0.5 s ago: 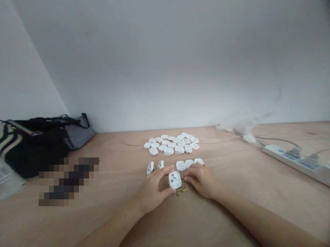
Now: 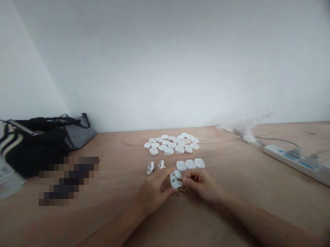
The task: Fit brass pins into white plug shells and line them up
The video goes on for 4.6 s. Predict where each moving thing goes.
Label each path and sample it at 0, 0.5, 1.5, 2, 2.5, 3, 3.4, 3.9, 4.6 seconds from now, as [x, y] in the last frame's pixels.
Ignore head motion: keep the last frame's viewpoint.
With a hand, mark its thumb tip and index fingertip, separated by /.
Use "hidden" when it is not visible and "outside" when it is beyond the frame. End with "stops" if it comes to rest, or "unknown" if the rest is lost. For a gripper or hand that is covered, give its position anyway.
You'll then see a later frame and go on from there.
white plug shell: [176, 180] [176, 179] [181, 184] [179, 180] [172, 163] [168, 164] stops
white plug shell: [181, 165] [181, 165] [181, 165] [181, 165] [181, 165] [181, 165] [184, 168] [189, 180] [187, 185]
left hand: [175, 188]/[176, 170] [175, 188]/[176, 171] [180, 195]/[180, 174] [179, 191]/[175, 171] [178, 205]/[182, 183] [177, 199]/[180, 182] [173, 188]/[173, 180] [174, 186]/[174, 182] [167, 173]/[170, 169]
right hand: [181, 178]/[186, 187] [182, 178]/[188, 187] [182, 180]/[183, 180] [181, 193]/[178, 175] [171, 168]/[172, 160] [179, 174]/[178, 159] [182, 175]/[183, 164] [187, 189]/[190, 179] [186, 197]/[187, 183]

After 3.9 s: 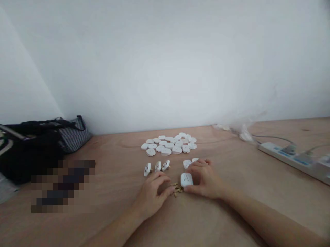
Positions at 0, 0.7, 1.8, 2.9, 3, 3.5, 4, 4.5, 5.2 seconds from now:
white plug shell: [187, 180] [185, 186] [183, 183] [181, 185] [181, 185] [181, 189] [183, 179] [182, 182] [179, 185]
brass pin: hidden hidden hidden [176, 186] [177, 186] [179, 190] [181, 179] [179, 183] hidden
brass pin: hidden hidden hidden hidden hidden hidden hidden [173, 184] [176, 177]
left hand: [172, 187]/[172, 183] [165, 174]/[168, 170] [169, 190]/[172, 191] [171, 187]/[179, 188] [172, 189]/[180, 192] [176, 192]/[181, 195] [171, 192]/[174, 195] [169, 185]/[171, 189] [171, 179]/[176, 178]
right hand: [185, 190]/[188, 179] [184, 198]/[185, 183] [184, 195]/[182, 182] [180, 200]/[178, 184] [181, 200]/[178, 184] [181, 204]/[177, 187] [183, 189]/[183, 174] [183, 194]/[180, 178] [179, 201]/[174, 180]

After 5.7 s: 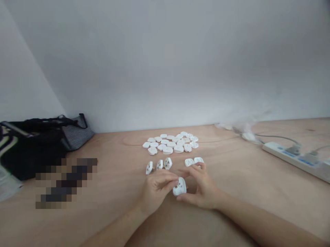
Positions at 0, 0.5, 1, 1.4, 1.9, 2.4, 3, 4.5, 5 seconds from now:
white plug shell: [180, 187] [180, 184] [173, 180] [173, 179] [175, 183] [178, 188] [177, 182] [175, 164] [175, 164]
white plug shell: [189, 162] [189, 162] [189, 162] [189, 162] [189, 162] [189, 162] [189, 162] [189, 162] [186, 181]
brass pin: hidden hidden hidden [181, 189] [183, 180] [180, 187] [180, 180] hidden hidden
left hand: [177, 183]/[181, 181] [179, 202]/[176, 169] [172, 188]/[171, 168] [172, 188]/[171, 169] [174, 193]/[173, 171] [177, 198]/[178, 176] [177, 191]/[174, 171] [176, 198]/[179, 183] [174, 191]/[179, 191]
right hand: [179, 200]/[178, 172] [180, 202]/[182, 165] [186, 200]/[184, 184] [182, 192]/[182, 192] [185, 179]/[183, 180] [182, 186]/[181, 190] [183, 198]/[176, 175] [179, 172]/[179, 155] [185, 192]/[182, 174]

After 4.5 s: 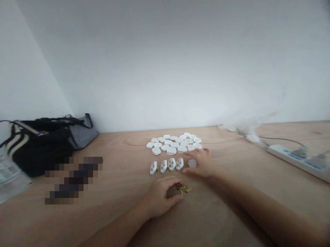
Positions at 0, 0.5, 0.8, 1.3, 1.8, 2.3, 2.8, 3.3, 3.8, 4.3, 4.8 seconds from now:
white plug shell: [192, 163] [191, 180] [192, 182] [188, 183] [188, 185] [188, 183] [189, 183] [186, 188] [186, 189] [185, 187] [181, 178]
brass pin: hidden hidden [177, 182] [183, 183] [184, 186] [186, 184] [185, 184] hidden hidden hidden hidden
left hand: [182, 197]/[184, 182] [180, 190]/[184, 190] [174, 181]/[176, 184] [177, 185]/[185, 186] [182, 186]/[186, 187] [180, 197]/[183, 198] [179, 187]/[180, 192] [179, 179]/[184, 179] [182, 183]/[186, 180] [186, 205]/[184, 176] [179, 188]/[176, 167]
right hand: [184, 171]/[183, 155] [190, 191]/[187, 174] [192, 191]/[191, 177] [187, 196]/[187, 182] [186, 201]/[184, 184] [190, 198]/[186, 180] [190, 199]/[186, 178] [187, 207]/[181, 183] [187, 207]/[182, 183] [187, 206]/[183, 182] [190, 201]/[190, 187]

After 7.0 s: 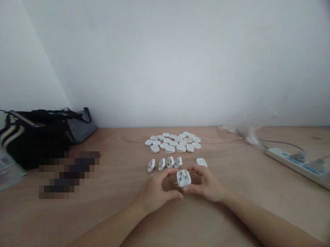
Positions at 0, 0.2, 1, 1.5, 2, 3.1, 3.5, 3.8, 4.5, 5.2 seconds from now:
white plug shell: [184, 178] [190, 163] [186, 162] stops
white plug shell: [202, 162] [202, 162] [199, 168] [190, 185] [185, 185] [185, 187] [189, 181] [188, 181] [183, 188] [183, 188]
brass pin: hidden hidden hidden hidden [176, 185] [181, 186] [186, 181] [185, 181] hidden hidden
left hand: [183, 196]/[179, 171] [181, 196]/[182, 181] [178, 192]/[185, 186] [179, 193]/[184, 193] [173, 179]/[176, 183] [182, 187]/[180, 184] [176, 190]/[180, 183] [176, 183]/[178, 187] [180, 182]/[181, 181] [182, 205]/[181, 177]
right hand: [184, 188]/[182, 171] [189, 168]/[189, 157] [203, 173]/[198, 166] [193, 200]/[185, 179] [185, 197]/[186, 184] [182, 200]/[183, 185] [189, 190]/[189, 178] [186, 192]/[188, 178] [182, 204]/[180, 183] [182, 207]/[180, 184]

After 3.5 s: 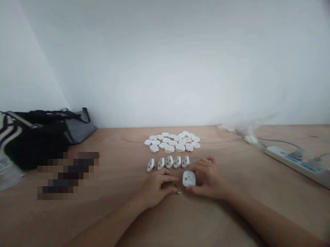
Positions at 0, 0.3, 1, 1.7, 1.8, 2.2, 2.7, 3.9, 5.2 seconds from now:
white plug shell: [189, 179] [188, 179] [182, 186] [182, 186] [182, 186] [177, 174] [178, 177] [179, 178] [192, 160]
brass pin: [179, 193] [179, 193] hidden hidden hidden hidden [188, 170] [182, 178] hidden
left hand: [176, 189]/[180, 182] [176, 182]/[178, 185] [180, 180]/[181, 180] [182, 203]/[181, 176] [183, 201]/[183, 178] [176, 183]/[175, 166] [178, 188]/[180, 171] [183, 188]/[182, 172] [179, 198]/[182, 182]
right hand: [189, 188]/[189, 176] [186, 191]/[188, 177] [182, 202]/[180, 182] [182, 205]/[180, 182] [182, 204]/[181, 181] [180, 200]/[180, 194] [191, 172]/[185, 171] [183, 186]/[179, 168] [195, 165]/[195, 152]

